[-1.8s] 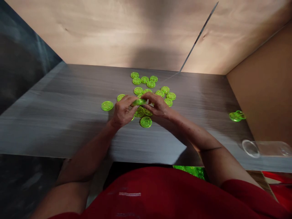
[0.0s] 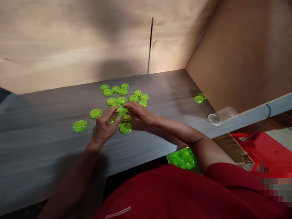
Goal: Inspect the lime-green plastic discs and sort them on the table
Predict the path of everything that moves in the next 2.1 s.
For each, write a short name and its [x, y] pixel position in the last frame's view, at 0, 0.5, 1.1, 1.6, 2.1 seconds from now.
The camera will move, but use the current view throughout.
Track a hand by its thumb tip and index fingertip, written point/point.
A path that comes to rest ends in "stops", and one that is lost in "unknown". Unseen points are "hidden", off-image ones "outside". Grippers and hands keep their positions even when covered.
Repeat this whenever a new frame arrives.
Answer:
lime-green plastic disc: [120, 111] [162, 110] [153, 108] [155, 108] [155, 108]
lime-green plastic disc: [80, 126] [80, 126] [117, 115] [121, 111] [121, 111]
lime-green plastic disc: [95, 113] [95, 113] [104, 110] stops
left hand: [119, 114]/[119, 108] [74, 117]/[76, 114] [131, 119]/[123, 108] [152, 153]/[156, 140] [177, 161]/[182, 161]
right hand: [126, 111]/[122, 109] [163, 106]/[162, 110] [150, 104]/[149, 101] [165, 87]/[166, 93] [138, 83]/[140, 89]

